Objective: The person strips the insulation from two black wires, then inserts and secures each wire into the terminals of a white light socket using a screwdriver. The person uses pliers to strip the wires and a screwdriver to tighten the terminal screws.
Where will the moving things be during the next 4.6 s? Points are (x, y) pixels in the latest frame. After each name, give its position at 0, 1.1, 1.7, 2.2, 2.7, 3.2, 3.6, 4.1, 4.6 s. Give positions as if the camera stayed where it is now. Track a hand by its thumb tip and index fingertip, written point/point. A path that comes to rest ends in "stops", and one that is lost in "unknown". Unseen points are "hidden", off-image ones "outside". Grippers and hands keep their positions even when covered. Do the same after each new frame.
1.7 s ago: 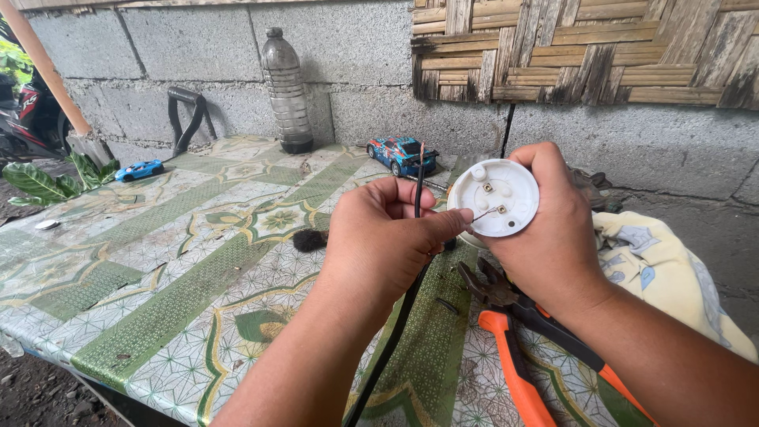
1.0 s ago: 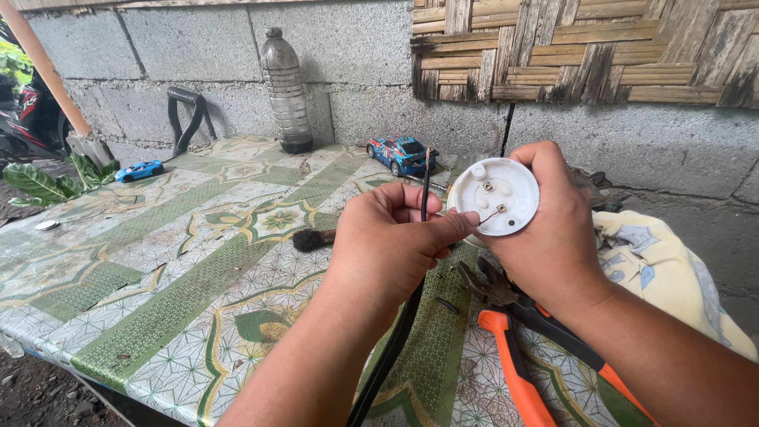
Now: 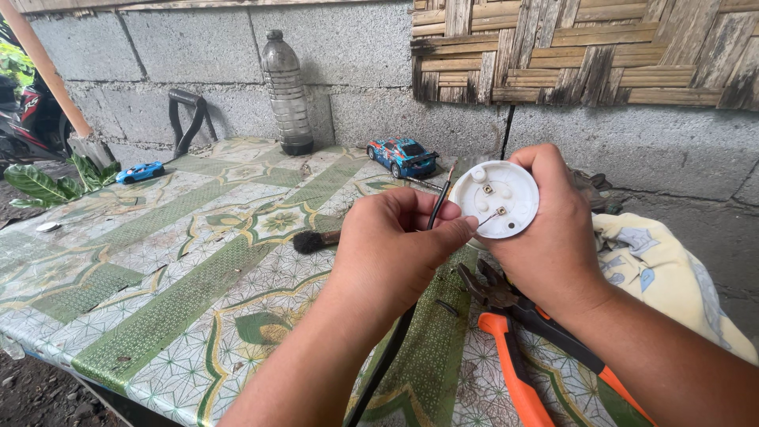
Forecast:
black two-wire electrical cord: (408, 312) (446, 238) (444, 234) (453, 237) (450, 226) hidden hidden hidden (465, 235)
left hand: (470, 227)/(451, 223) (482, 239)/(466, 219) (480, 220)/(468, 208) (481, 229)/(472, 218) (492, 233)/(474, 218) (477, 236)/(473, 222) (469, 229)/(461, 231) (475, 234)/(469, 227) (478, 228)/(472, 226)

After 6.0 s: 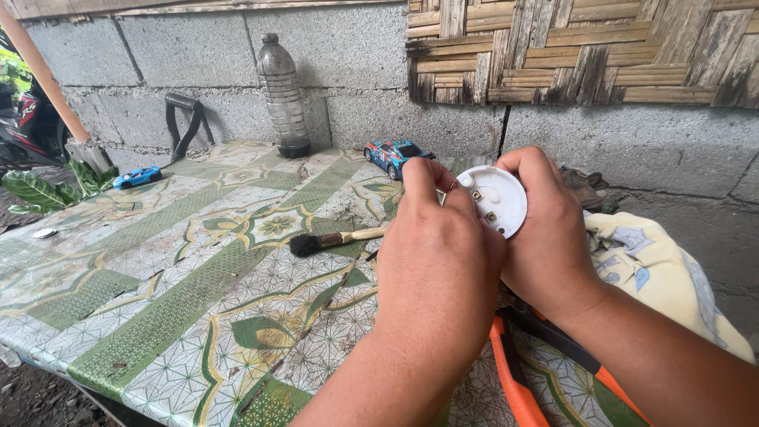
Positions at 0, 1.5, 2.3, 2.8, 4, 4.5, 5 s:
black two-wire electrical cord: hidden hidden hidden hidden (463, 223) (443, 214) (440, 211)
left hand: (484, 233)/(464, 216) (477, 232)/(470, 226) (472, 230)/(467, 225) (470, 230)/(469, 225) (493, 241)/(455, 236) (474, 211)/(467, 228) (468, 209)/(467, 232)

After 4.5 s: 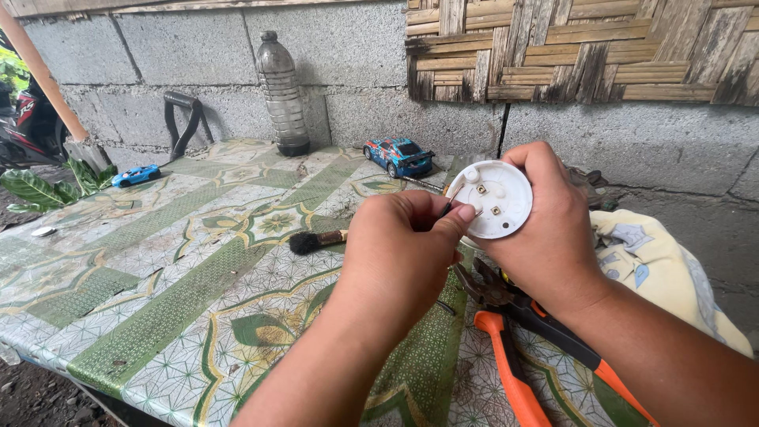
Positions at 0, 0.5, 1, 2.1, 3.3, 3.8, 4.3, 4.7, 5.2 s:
white light socket with bulb: (489, 202) (489, 201) (489, 201) (490, 201) (496, 196) (491, 202) (487, 204) (482, 223) (465, 243)
black two-wire electrical cord: (444, 211) (440, 209) (447, 218) (446, 213) (405, 291) (413, 296) (444, 216) (430, 210) (425, 217)
left hand: (474, 208)/(467, 225) (468, 207)/(467, 229) (471, 216)/(463, 215) (468, 219)/(472, 222) (433, 229)/(447, 210) (469, 230)/(453, 219) (468, 229)/(454, 225) (461, 211)/(441, 224) (453, 210)/(445, 227)
right hand: (459, 209)/(505, 173) (457, 208)/(503, 172) (465, 210)/(503, 172) (467, 212)/(506, 170) (463, 207)/(511, 169) (463, 211)/(507, 173) (464, 215)/(500, 175) (463, 249)/(467, 189) (480, 247)/(451, 216)

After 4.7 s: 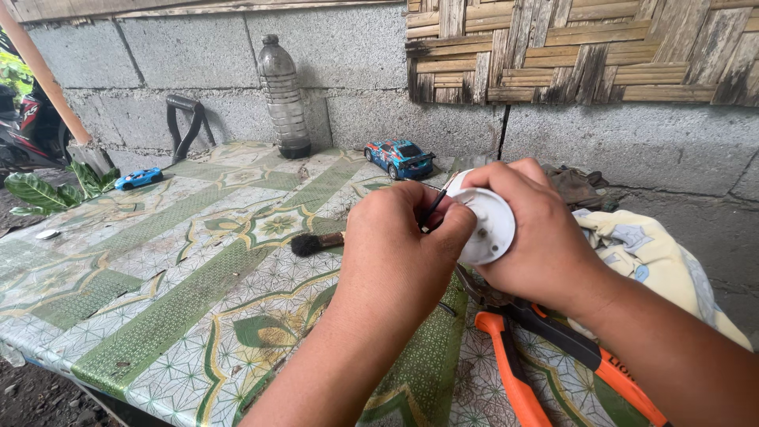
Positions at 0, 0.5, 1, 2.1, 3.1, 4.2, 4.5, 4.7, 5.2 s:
white light socket with bulb: (483, 223) (466, 243) (466, 243) (466, 243) (487, 187) (483, 199) stops
black two-wire electrical cord: (431, 210) (426, 217) (433, 218) (436, 214) (390, 309) (386, 318) (430, 205) (429, 205) (438, 212)
left hand: (462, 211)/(442, 224) (453, 210)/(446, 227) (465, 222)/(456, 242) (458, 222)/(451, 247) (459, 204)/(451, 214) (459, 219)/(442, 221) (455, 224)/(442, 220) (452, 220)/(439, 216) (459, 220)/(447, 214)
right hand: (464, 250)/(468, 189) (480, 247)/(451, 216) (471, 213)/(459, 215) (479, 202)/(480, 204) (492, 218)/(492, 163) (492, 222)/(480, 170) (488, 222)/(479, 173) stops

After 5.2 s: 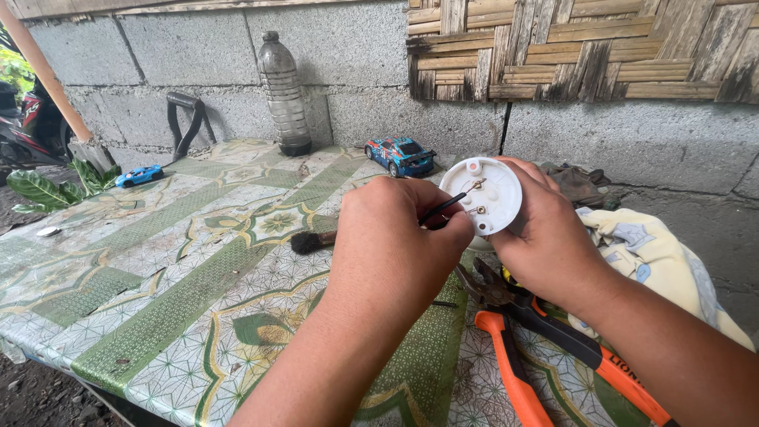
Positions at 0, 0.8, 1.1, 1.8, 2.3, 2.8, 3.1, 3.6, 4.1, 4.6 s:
left hand: (460, 220)/(447, 213) (465, 216)/(454, 215) (456, 215)/(444, 214) (465, 219)/(446, 221) (459, 215)/(442, 214) (456, 212)/(441, 216) (461, 217)/(446, 213) (459, 215)/(442, 217) (456, 211)/(445, 192) (457, 212)/(441, 203)

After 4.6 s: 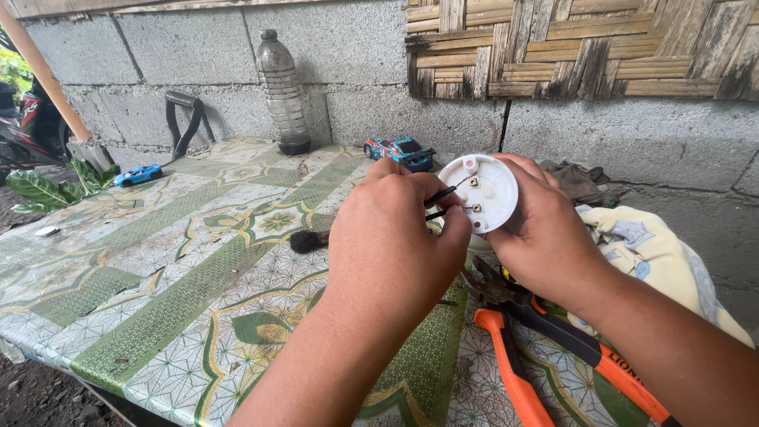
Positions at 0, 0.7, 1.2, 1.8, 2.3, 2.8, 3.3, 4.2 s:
black two-wire electrical cord: (436, 204) (438, 208) (426, 201) (430, 207) (435, 201) (432, 203) (385, 315) (397, 296)
left hand: (457, 212)/(440, 203) (455, 216)/(449, 198) (469, 219)/(428, 186) (461, 216)/(444, 184) (463, 213)/(447, 178) (480, 215)/(432, 188) (450, 227)/(445, 177) (455, 227)/(437, 196)

